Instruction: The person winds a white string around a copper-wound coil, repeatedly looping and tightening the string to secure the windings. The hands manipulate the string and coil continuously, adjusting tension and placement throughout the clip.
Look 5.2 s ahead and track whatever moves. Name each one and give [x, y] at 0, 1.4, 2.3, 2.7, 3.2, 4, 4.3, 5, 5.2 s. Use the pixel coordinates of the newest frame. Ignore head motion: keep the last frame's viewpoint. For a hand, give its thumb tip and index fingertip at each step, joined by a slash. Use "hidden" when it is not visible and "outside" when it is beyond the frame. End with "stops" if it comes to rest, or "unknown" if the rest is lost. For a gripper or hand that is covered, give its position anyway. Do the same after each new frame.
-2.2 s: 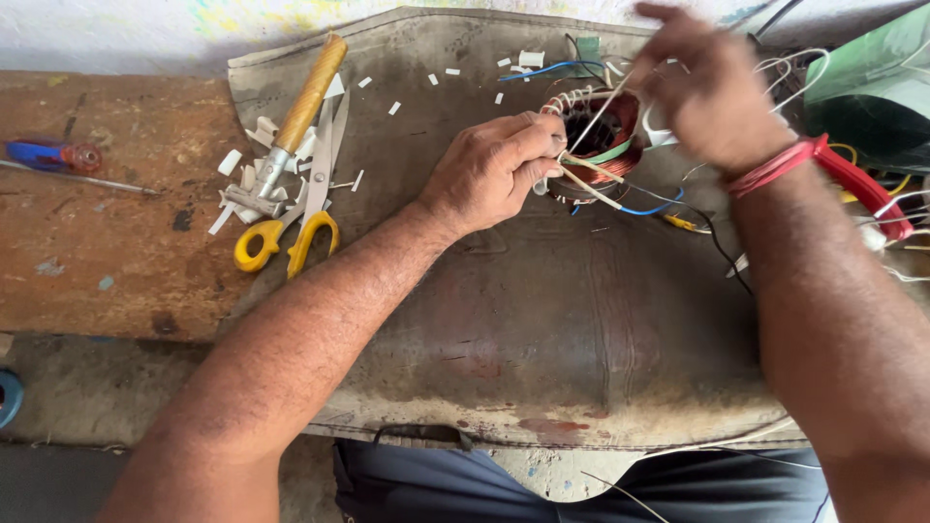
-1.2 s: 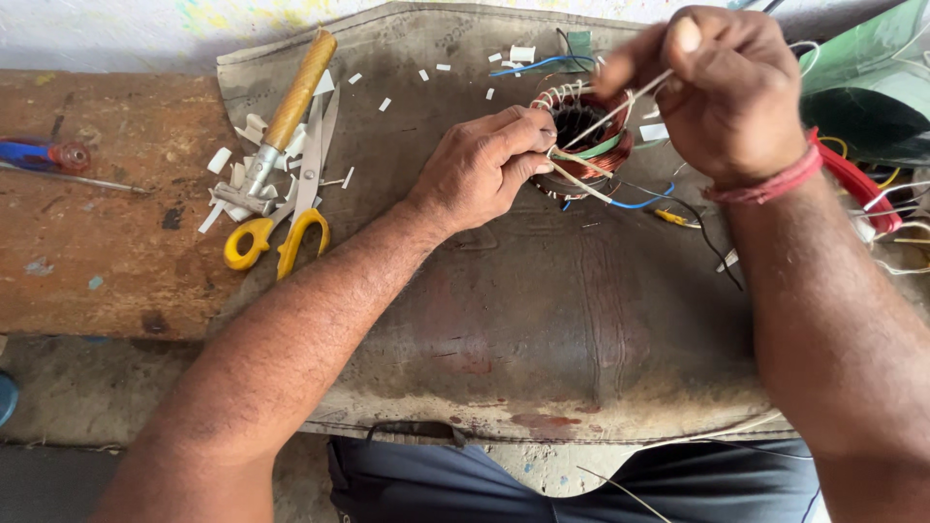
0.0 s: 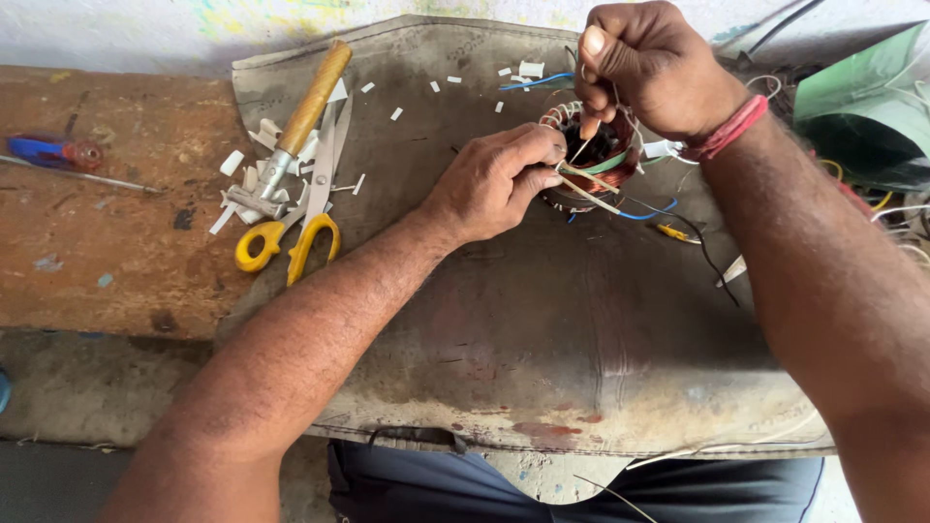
white string: [599, 119] [607, 122] [617, 118] [613, 121] [607, 124] [608, 123] [606, 125] [614, 125] [618, 123]
left hand: [555, 176]/[550, 160] [564, 205]/[568, 150] [585, 178]/[561, 161] [589, 176]/[559, 162] [558, 165]/[574, 150] [571, 206]/[569, 133] [569, 208]/[560, 154] [598, 226]/[565, 67] [585, 208]/[571, 60]
right hand: [582, 37]/[596, 80] [644, 1]/[637, 52] outside/[634, 50] outside/[635, 48] [639, 4]/[635, 55] [629, 13]/[639, 59] [627, 18]/[634, 59] [639, 14]/[648, 50] [656, 5]/[654, 52]

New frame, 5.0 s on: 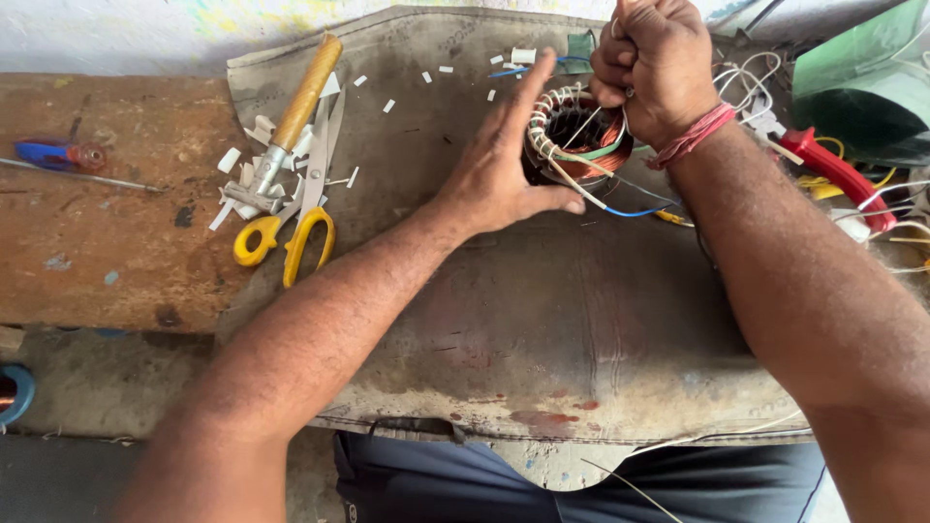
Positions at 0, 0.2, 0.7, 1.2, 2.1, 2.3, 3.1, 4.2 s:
white string: [602, 110] [605, 108] [605, 112] [582, 115] [613, 149] [614, 147] [616, 147] [603, 171]
left hand: [587, 213]/[545, 52] [573, 196]/[555, 44] [545, 174]/[554, 132] [557, 161]/[542, 151] [566, 171]/[581, 137] [574, 163]/[578, 141] [588, 164]/[577, 149] [525, 239]/[554, 180]
right hand: outside/[633, 31] outside/[639, 34] outside/[646, 44] [602, 17]/[602, 67] [502, 248]/[525, 234] [501, 247]/[529, 234] [504, 250]/[534, 235] [519, 271]/[516, 262]

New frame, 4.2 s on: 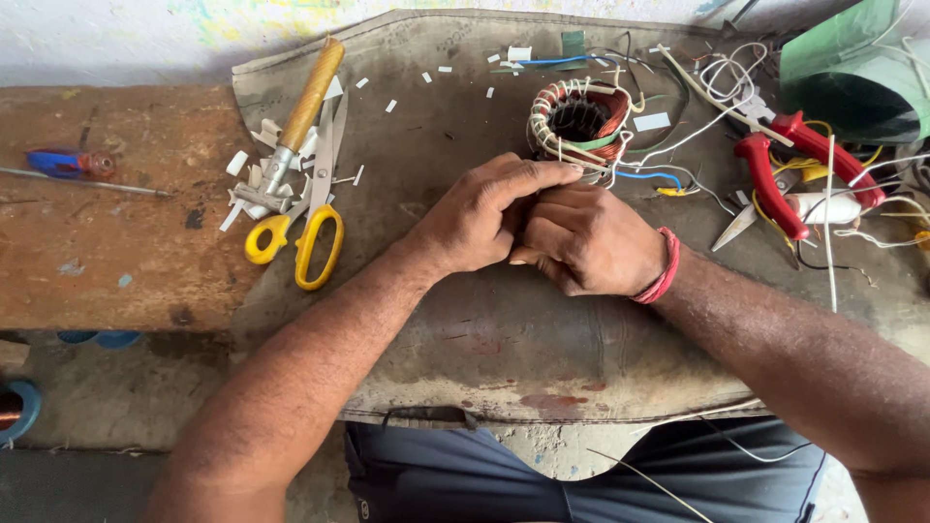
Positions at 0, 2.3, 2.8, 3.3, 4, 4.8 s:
white string: [613, 163] [616, 180] [575, 213] [601, 210] [533, 236] [532, 212]
left hand: [537, 232]/[566, 172] [555, 235]/[530, 242] [546, 206]/[556, 219] [523, 155]/[535, 202] [522, 150]/[531, 204] [535, 161]/[540, 207]

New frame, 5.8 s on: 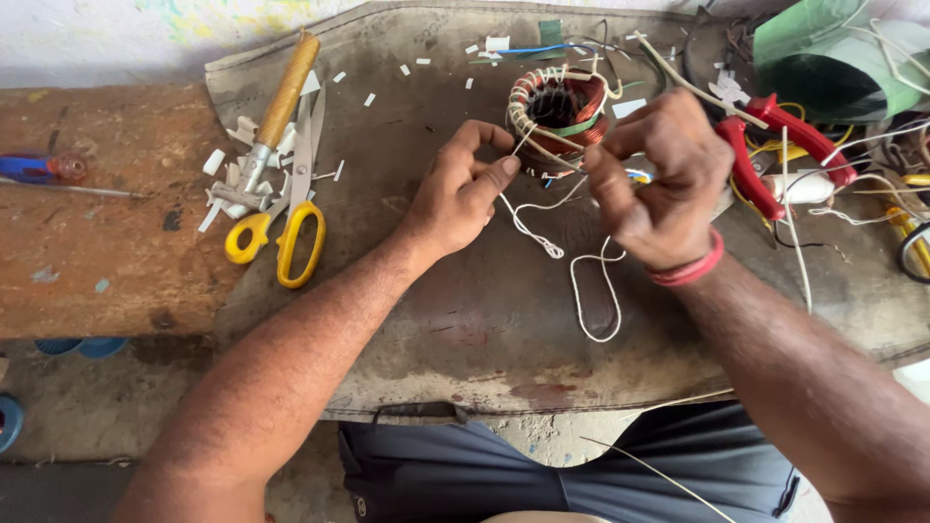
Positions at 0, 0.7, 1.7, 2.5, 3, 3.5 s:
white string: [552, 205] [538, 203] [528, 197] [523, 198] [515, 204] [546, 191]
left hand: [511, 163]/[506, 155] [507, 174]/[493, 197] [496, 161]/[487, 189] [505, 171]/[497, 196] [509, 179]/[497, 199] [512, 183]/[502, 200]
right hand: [595, 157]/[614, 165] [561, 208]/[572, 214] [549, 182]/[559, 198] [539, 182]/[557, 185] [527, 185]/[548, 175] [568, 118]/[536, 105]

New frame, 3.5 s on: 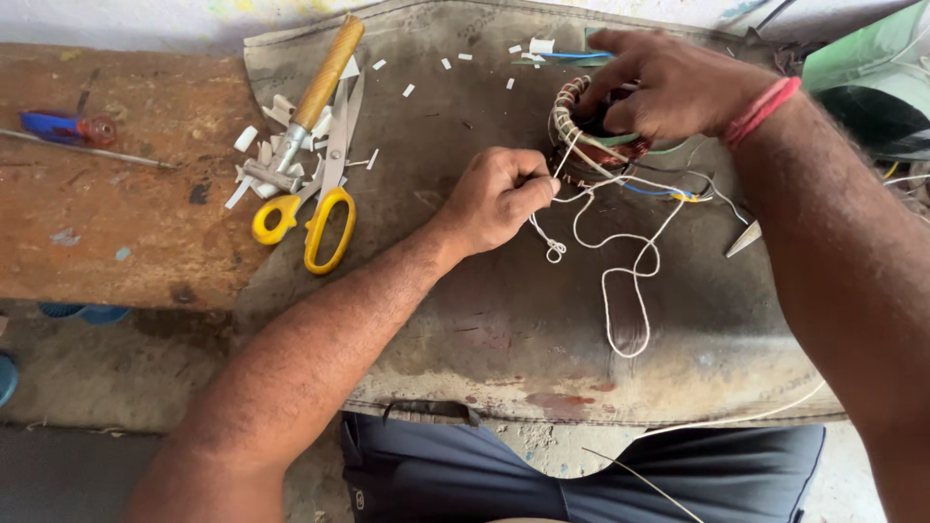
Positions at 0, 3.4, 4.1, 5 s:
white string: [584, 196] [619, 105] [576, 146] [581, 135]
left hand: [550, 185]/[537, 201] [559, 195]/[551, 196] [577, 221]/[589, 208] [568, 149]/[569, 131]

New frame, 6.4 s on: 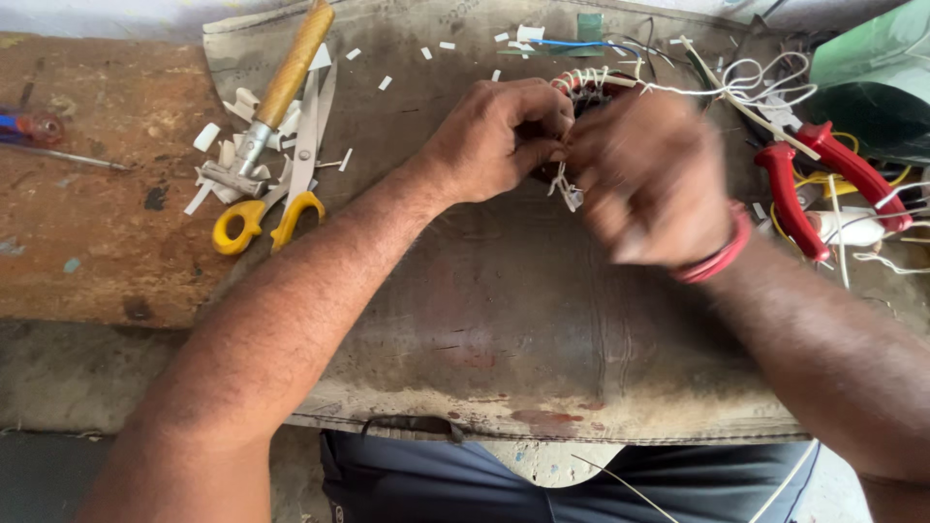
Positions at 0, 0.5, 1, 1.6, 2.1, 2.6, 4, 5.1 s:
white string: [564, 183] [594, 121] [601, 128] [639, 76] [640, 120] [628, 88] [611, 112] [606, 112]
left hand: [564, 152]/[560, 131] [560, 154]/[550, 129] [561, 150]/[555, 128] [558, 150]/[555, 125] [560, 153]/[560, 126] [561, 156]/[559, 127] [562, 191]/[568, 109] [569, 183]/[577, 124]
right hand: [588, 167]/[581, 155] [631, 104]/[626, 103] [625, 121]/[606, 108] [713, 20]/[691, 30] [673, 129]/[695, 92] [666, 55]/[650, 85] [617, 0]/[625, 53] [614, 1]/[622, 42]

